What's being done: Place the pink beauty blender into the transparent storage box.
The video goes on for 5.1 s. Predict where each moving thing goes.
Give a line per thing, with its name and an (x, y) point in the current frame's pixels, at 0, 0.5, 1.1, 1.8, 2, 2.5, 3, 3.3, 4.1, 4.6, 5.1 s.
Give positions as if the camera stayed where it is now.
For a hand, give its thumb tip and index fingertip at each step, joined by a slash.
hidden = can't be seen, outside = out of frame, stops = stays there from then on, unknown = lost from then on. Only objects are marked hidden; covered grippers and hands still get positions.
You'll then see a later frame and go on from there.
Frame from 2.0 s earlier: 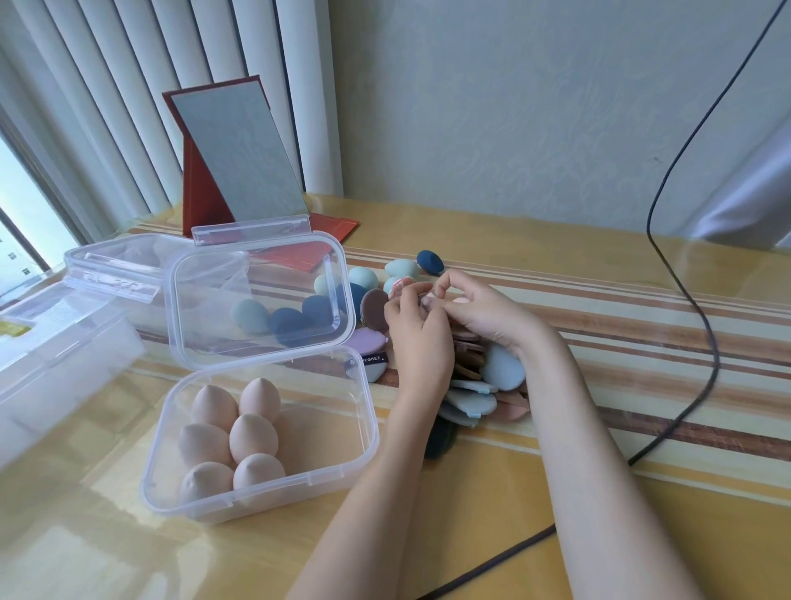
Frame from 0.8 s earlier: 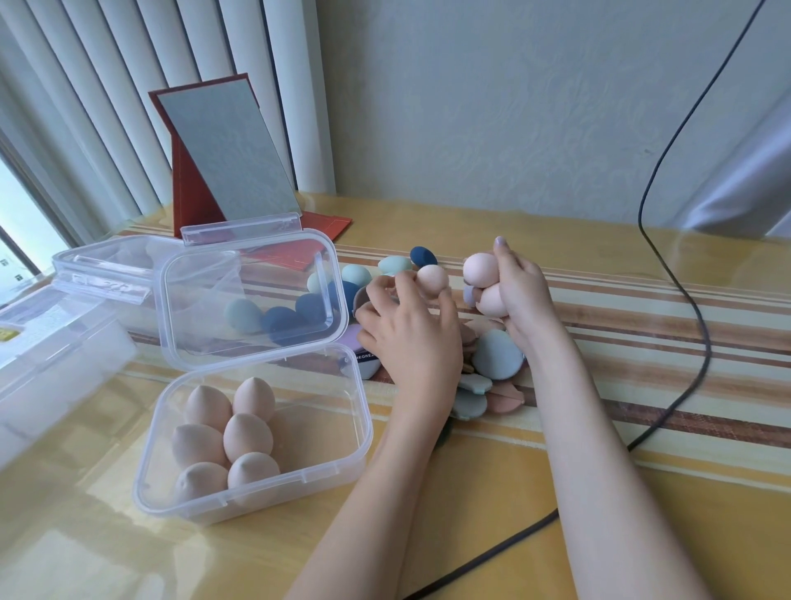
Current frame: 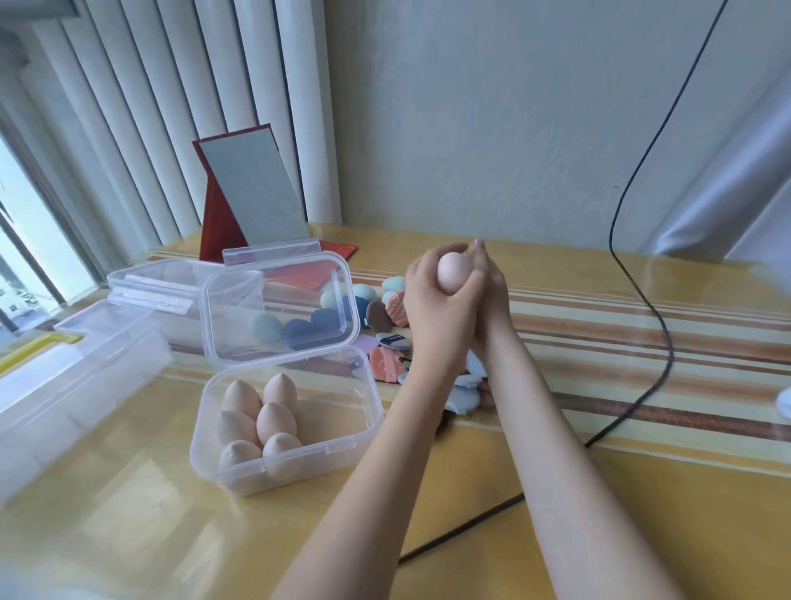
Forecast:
pale pink beauty blender: (454, 271) (215, 298) (242, 327) (271, 340) (291, 353) (285, 355) (274, 352) (272, 349) (276, 351) (288, 351) (316, 372)
pale pink beauty blender: hidden hidden hidden hidden hidden hidden (324, 370) (315, 386) (308, 403) hidden hidden
pale pink beauty blender: (414, 331) (328, 356) (316, 387) hidden hidden hidden hidden hidden hidden hidden hidden
left hand: (482, 264)/(471, 248) (246, 307)/(234, 292) (265, 334)/(254, 323) (289, 361)/(284, 352) (300, 381)/(301, 370) (293, 381)/(299, 377) (286, 369)/(297, 370) (280, 369)/(302, 368) (284, 371)/(301, 372) (304, 373)/(294, 366) (321, 404)/(314, 371)
right hand: (470, 236)/(446, 260) (317, 364)/(322, 337) (321, 397)/(303, 379) (320, 388)/(300, 375) (312, 382)/(305, 357) (297, 377)/(310, 341) (308, 387)/(315, 359) (315, 409)/(294, 361) (312, 411)/(299, 392) (323, 392)/(311, 382) (315, 399)/(310, 377)

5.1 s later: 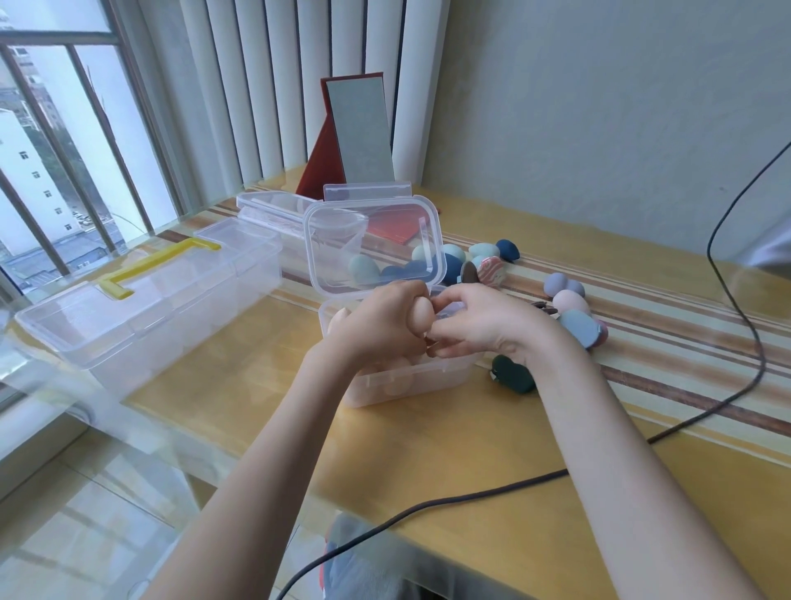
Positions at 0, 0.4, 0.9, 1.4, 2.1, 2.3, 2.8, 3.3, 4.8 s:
pale pink beauty blender: (421, 314) (426, 321) (428, 340) (425, 357) (422, 368) stops
pale pink beauty blender: hidden hidden hidden hidden hidden (427, 338) (410, 338) stops
left hand: (425, 344)/(423, 313) (426, 350)/(423, 306) (403, 328)/(419, 312) (415, 328)/(410, 321) (410, 330)/(409, 324) (399, 314)/(405, 314) (396, 316)/(406, 316) (366, 298)/(396, 298) (481, 283)/(504, 289)
right hand: (428, 337)/(421, 317) (417, 321)/(421, 303) (426, 358)/(425, 333) (430, 357)/(419, 338) (422, 345)/(419, 340) (437, 319)/(434, 325) (413, 341)/(411, 335) (432, 334)/(414, 334) (567, 264)/(538, 279)

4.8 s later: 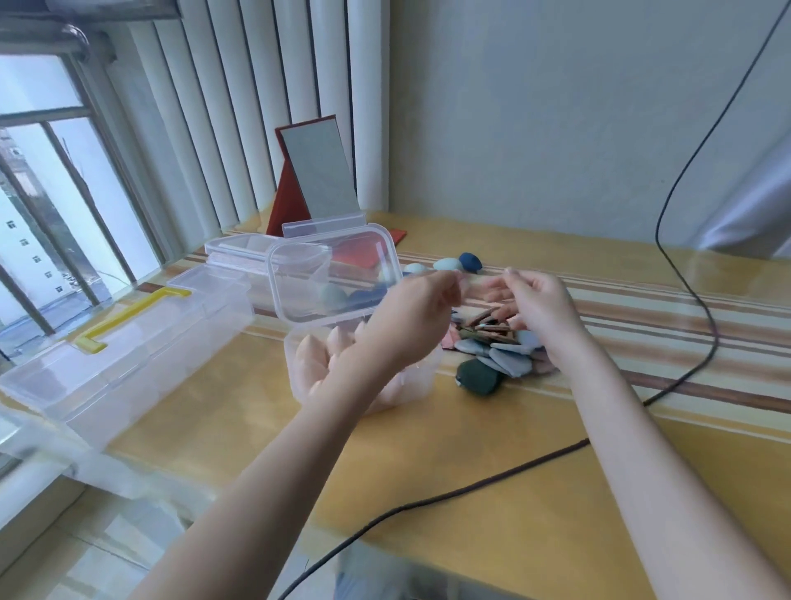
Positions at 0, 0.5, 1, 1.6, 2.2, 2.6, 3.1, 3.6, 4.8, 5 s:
pale pink beauty blender: hidden (530, 302) (502, 284) (475, 279) (449, 280) (446, 284) (457, 281) (475, 296) (463, 306) (453, 306)
bunch of flat green and brown powder puffs: (486, 330) (486, 330) (486, 330) (486, 330) (483, 326) (492, 315) (501, 306) (499, 318) stops
left hand: (430, 297)/(453, 299) (517, 322)/(521, 315) (504, 291)/(494, 273) (466, 277)/(469, 281) (428, 285)/(444, 288) (424, 283)/(442, 286) (439, 280)/(456, 281) (462, 287)/(473, 296) (459, 303)/(455, 312) (459, 308)/(446, 303)
right hand: (509, 270)/(486, 286) (524, 300)/(524, 294) (508, 269)/(507, 286) (518, 299)/(513, 292) (464, 349)/(448, 321) (488, 298)/(485, 291) (470, 316)/(465, 301) (472, 332)/(462, 303) (466, 322)/(444, 306) (492, 283)/(477, 283)

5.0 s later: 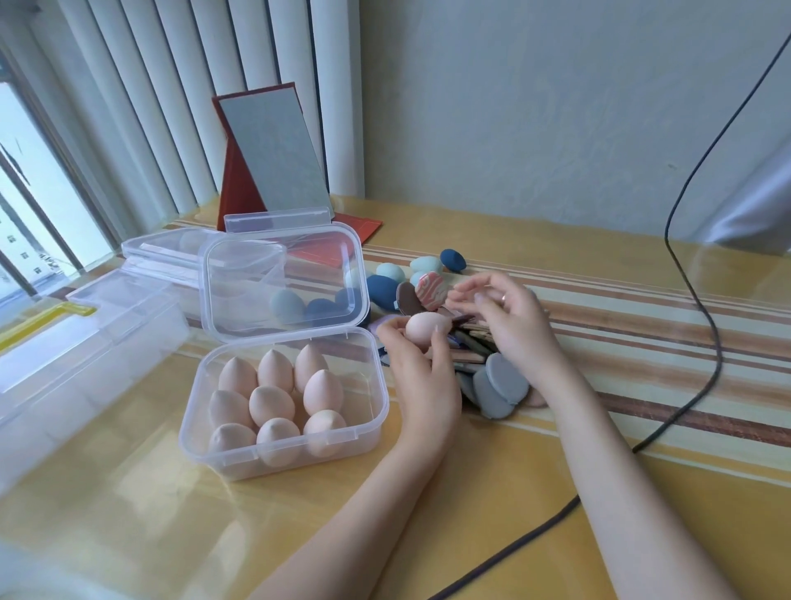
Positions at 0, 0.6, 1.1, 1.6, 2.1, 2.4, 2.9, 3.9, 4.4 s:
pale pink beauty blender: (428, 328) (419, 317) (480, 322) (472, 323) (425, 309) (323, 332) (319, 342) (297, 337) (263, 325)
bright pink beauty blender: (511, 322) (509, 317) (455, 298) (447, 327) (372, 286) hidden hidden hidden hidden
lavender gourd-shaped makeup sponge: (513, 292) (513, 292) (506, 295) (500, 298) (427, 270) (358, 367) (365, 349) (347, 347) (340, 349)
transparent storage box with hinged lid: (285, 405) (285, 405) (285, 405) (285, 405) (285, 405) (285, 405) (285, 405) (315, 412) (310, 415)
left hand: (436, 326)/(421, 321) (441, 313)/(407, 303) (502, 316)/(490, 300) (502, 322)/(476, 319) (450, 312)/(428, 294) (338, 329)/(332, 342) (336, 339)/(317, 356) (324, 344)/(304, 337) (269, 318)/(280, 328)
right hand: (477, 293)/(459, 294) (497, 322)/(489, 303) (463, 286)/(448, 297) (498, 317)/(482, 311) (412, 293)/(409, 259) (344, 343)/(347, 348) (328, 363)/(343, 354) (358, 346)/(332, 323) (357, 344)/(342, 330)

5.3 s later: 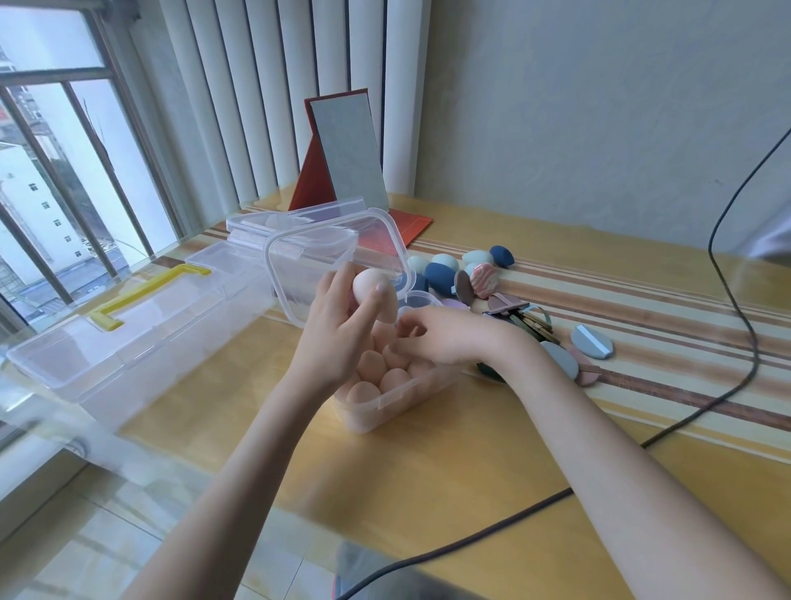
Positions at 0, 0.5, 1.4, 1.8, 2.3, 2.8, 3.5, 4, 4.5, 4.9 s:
pale pink beauty blender: (373, 288) (373, 291) (373, 297) (374, 295) (402, 292) (434, 311) (432, 296) (424, 311) (413, 333) (415, 335)
bright pink beauty blender: hidden hidden hidden hidden (375, 279) (402, 290) (398, 300) (396, 299) (388, 282) (383, 274)
transparent storage box with hinged lid: (389, 369) (389, 369) (388, 363) (386, 359) (387, 359) (387, 359) (377, 359) stops
left hand: (381, 285)/(375, 299) (382, 288)/(378, 299) (380, 290)/(380, 307) (383, 292)/(381, 303) (418, 309)/(393, 271) (403, 333)/(415, 320) (399, 334)/(407, 336) (398, 339)/(407, 336) (393, 342)/(411, 309) (398, 331)/(404, 299)
right hand: (389, 340)/(393, 342) (422, 314)/(430, 333) (422, 315)/(411, 300) (424, 302)/(406, 297) (395, 268)/(393, 283) (434, 309)/(421, 300) (430, 316)/(429, 286) (437, 316)/(411, 301) (419, 318)/(409, 304) (426, 288)/(413, 285)

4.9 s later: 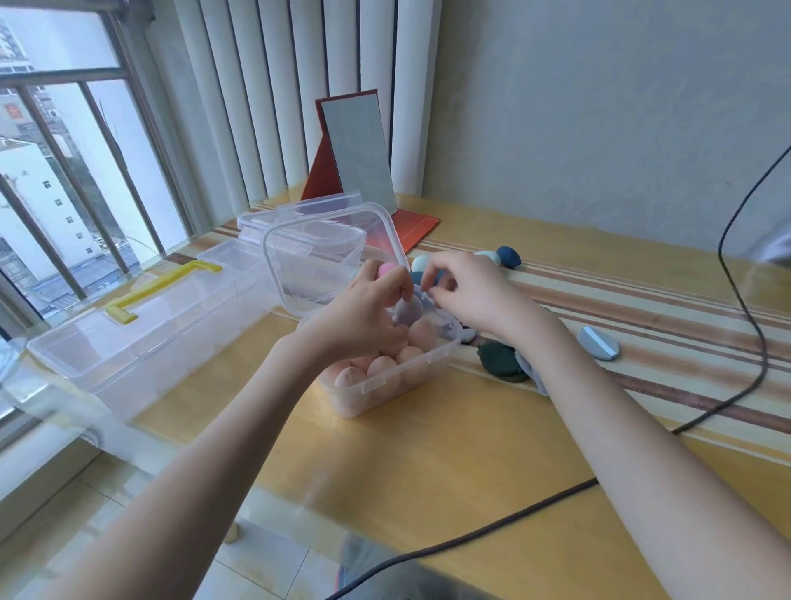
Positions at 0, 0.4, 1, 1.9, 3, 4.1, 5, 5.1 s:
bright pink beauty blender: (391, 272) (417, 278) (445, 312) (434, 338) (430, 372) stops
transparent storage box with hinged lid: (382, 358) (382, 358) (380, 358) (375, 357) (375, 351) (375, 351) (397, 351) (397, 352)
left hand: (404, 329)/(411, 298) (402, 299)/(436, 266) (437, 331)/(436, 341) (418, 337)/(425, 355) (326, 295)/(339, 285) (298, 314)/(317, 292) (281, 285)/(327, 305) (317, 293)/(336, 313)
right hand: (433, 287)/(420, 284) (396, 283)/(414, 259) (426, 319)/(426, 285) (434, 337)/(412, 336) (429, 321)/(421, 323) (404, 260)/(395, 258) (470, 260)/(444, 305) (441, 291)/(434, 314)

